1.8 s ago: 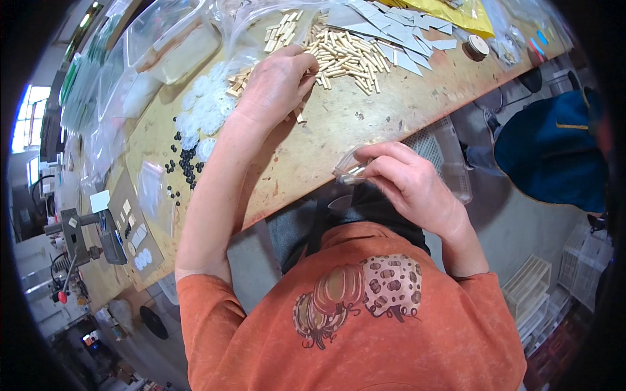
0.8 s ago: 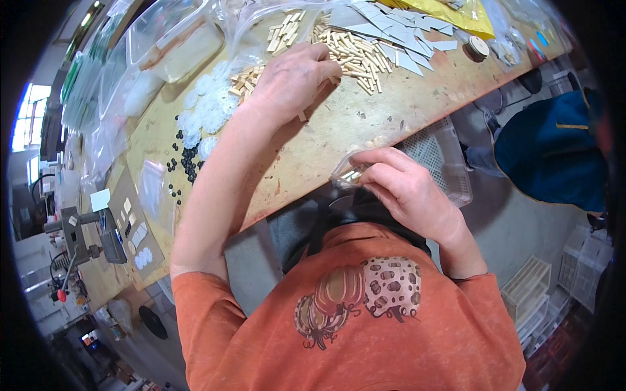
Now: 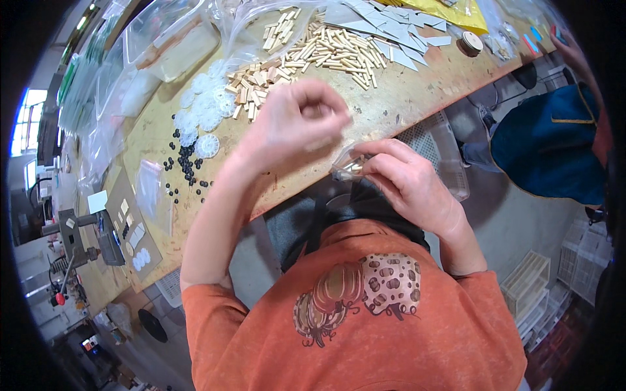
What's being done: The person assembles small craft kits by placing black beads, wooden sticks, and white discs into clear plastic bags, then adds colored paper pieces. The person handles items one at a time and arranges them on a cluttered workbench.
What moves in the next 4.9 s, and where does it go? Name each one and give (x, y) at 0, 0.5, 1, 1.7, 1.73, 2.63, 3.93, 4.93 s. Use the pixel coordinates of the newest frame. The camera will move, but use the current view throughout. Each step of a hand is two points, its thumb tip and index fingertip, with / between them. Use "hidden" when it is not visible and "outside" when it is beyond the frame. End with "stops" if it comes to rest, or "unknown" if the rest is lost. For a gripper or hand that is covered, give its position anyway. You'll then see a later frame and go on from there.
small clear zip bag: (348, 163) (342, 165) (352, 161) (322, 140) (327, 138) (320, 123) (365, 39) (343, 22)
gray cardboard pieces: hidden hidden hidden hidden hidden (375, 23) (417, 10) (376, 73)
left hand: (347, 120)/(342, 120) (315, 94)/(314, 90) (345, 151)/(352, 135) (312, 153)/(305, 151) (312, 147)/(304, 145) (312, 125)/(299, 126) (379, 36)/(375, 28) (366, 60)/(361, 28)
right hand: (369, 179)/(369, 169) (364, 179)/(364, 169) (374, 175)/(372, 163) (357, 149)/(348, 133) (360, 140)/(348, 122) (377, 10)/(384, 12) (423, 21)/(420, 17) (383, 83)/(388, 81)

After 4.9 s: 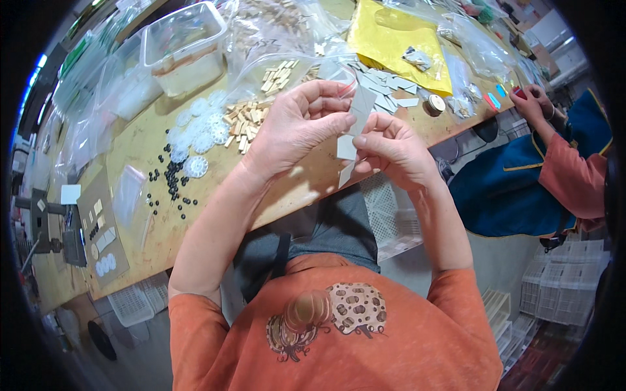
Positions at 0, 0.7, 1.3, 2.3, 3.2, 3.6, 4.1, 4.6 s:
small clear zip bag: (337, 83) (286, 124) (276, 134) (299, 171) (298, 179) (286, 177) (283, 182) (282, 175)
gray cardboard pieces: (354, 127) (310, 161) (308, 175) (300, 149) (298, 161) (297, 158) (288, 169) (280, 178)
left hand: (349, 116)/(349, 89) (295, 159)/(293, 133) (279, 158)/(282, 137) (287, 180)/(284, 175) (295, 179)/(291, 171) (289, 169)/(286, 162) (276, 173)/(272, 166) (262, 174)/(260, 171)
right hand: (358, 135)/(361, 134) (321, 141)/(295, 150) (313, 160)/(301, 158) (308, 154)/(300, 146) (307, 165)/(297, 147) (303, 157)/(299, 152) (296, 177)/(295, 163) (331, 147)/(326, 133)

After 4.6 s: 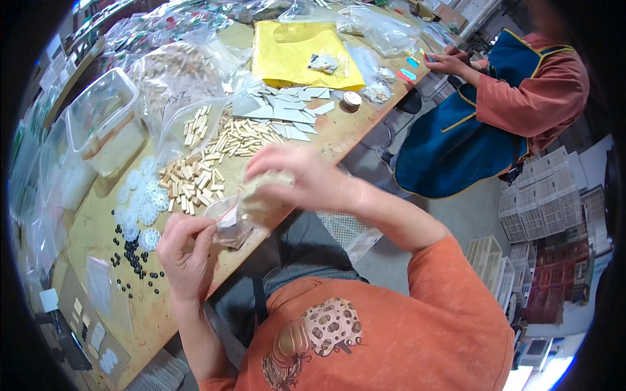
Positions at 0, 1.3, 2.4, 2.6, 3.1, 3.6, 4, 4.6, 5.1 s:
small clear zip bag: (230, 222) (232, 224) (229, 228) (235, 230) (230, 236) (196, 237) (215, 239) (219, 247) (224, 275)
round wooden disc: (352, 98) (221, 179) (225, 240) hidden hidden hidden hidden hidden hidden
left hand: (211, 228)/(208, 225) (224, 230)/(219, 227) (223, 229)/(218, 227) (227, 231)/(221, 228) (230, 233)/(205, 210) (238, 231)/(162, 232) (249, 227)/(189, 204) (269, 243)/(205, 204) (265, 276)/(252, 243)
right hand: (265, 180)/(256, 168) (237, 166)/(235, 160) (242, 236)/(220, 217) (247, 231)/(230, 219) (236, 229)/(229, 224) (215, 248)/(222, 239) (236, 247)/(240, 238) (240, 255)/(240, 243) (253, 280)/(243, 270)

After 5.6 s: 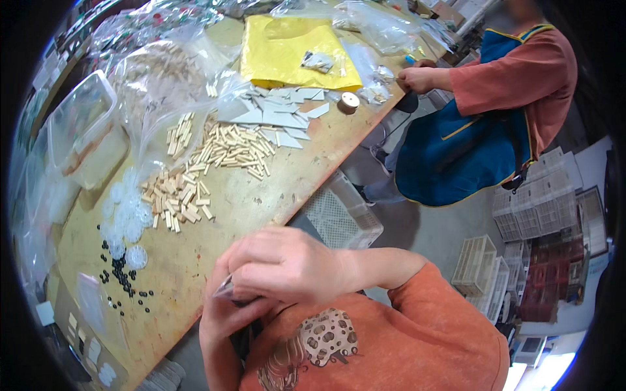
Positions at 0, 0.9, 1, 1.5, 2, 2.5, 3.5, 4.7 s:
small clear zip bag: (225, 287) (232, 255) (231, 256) (234, 259) (243, 240) (289, 103) (291, 57) (291, 57)
round wooden disc: hidden hidden hidden hidden (247, 240) (291, 98) hidden hidden
left hand: (264, 293)/(249, 255) (259, 262)/(243, 231) (253, 259)/(241, 232) (255, 266)/(224, 225) (246, 269)/(214, 223) (242, 263)/(225, 231) (249, 257)/(251, 249) (246, 255)/(249, 247)
right hand: (247, 292)/(245, 282) (250, 259)/(240, 251) (251, 256)/(243, 247) (258, 252)/(255, 244) (265, 227)/(262, 218) (314, 82)/(311, 83) (300, 92)/(303, 75) (387, 119)/(370, 115)

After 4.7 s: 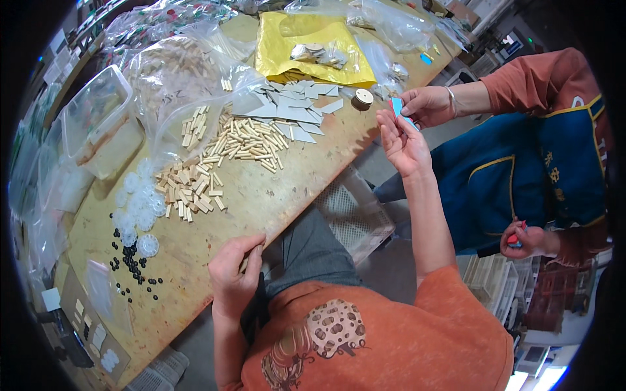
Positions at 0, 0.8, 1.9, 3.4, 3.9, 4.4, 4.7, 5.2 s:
red paper strip: hidden (222, 258) (201, 250) stops
red paper strip: hidden (234, 252) (206, 249) (185, 266) stops
blue paper strip: (399, 109) (235, 249) (235, 242) (244, 255) (234, 245) (230, 251) (232, 256) (235, 263)
blue paper strips: hidden hidden hidden (203, 271) (240, 286) (233, 294) (234, 296) (237, 300)
left hand: (255, 246)/(258, 238) (217, 251)/(219, 248) (194, 250)/(186, 250) (190, 265)/(185, 259) (235, 273)/(232, 273) (217, 265)/(230, 271) (220, 268)/(233, 273) (224, 269)/(242, 262)
right hand: (399, 114)/(382, 110) (247, 246)/(235, 244) (242, 239)/(233, 242) (245, 245)/(232, 250) (243, 236)/(226, 232) (246, 248)/(240, 256) (246, 250)/(240, 257) (244, 259)/(234, 260)

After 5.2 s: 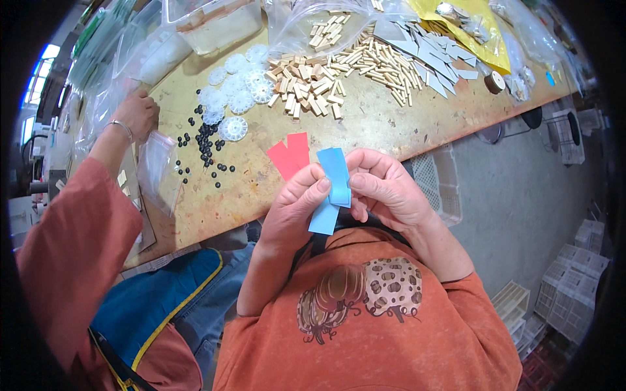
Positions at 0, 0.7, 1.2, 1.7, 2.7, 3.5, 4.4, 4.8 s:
blue paper strip: (336, 176) (345, 178) (367, 159) (359, 161) (317, 194) (326, 198) (348, 200) (345, 207)
blue paper strips: (324, 216) (333, 211) (281, 182) (258, 164) (262, 168) (262, 168) hidden hidden
left hand: (322, 178)/(342, 178) (327, 189)/(330, 191) (274, 184)/(273, 185) (250, 176)/(244, 175) (317, 200)/(318, 180) (322, 203)/(321, 195) (326, 203)/(327, 212) (322, 196)/(322, 205)
right hand: (351, 175)/(337, 172) (346, 182)/(346, 183) (371, 162)/(372, 164) (365, 162)/(368, 166) (329, 207)/(315, 200) (333, 204)/(325, 205) (352, 205)/(354, 207) (353, 206)/(357, 204)

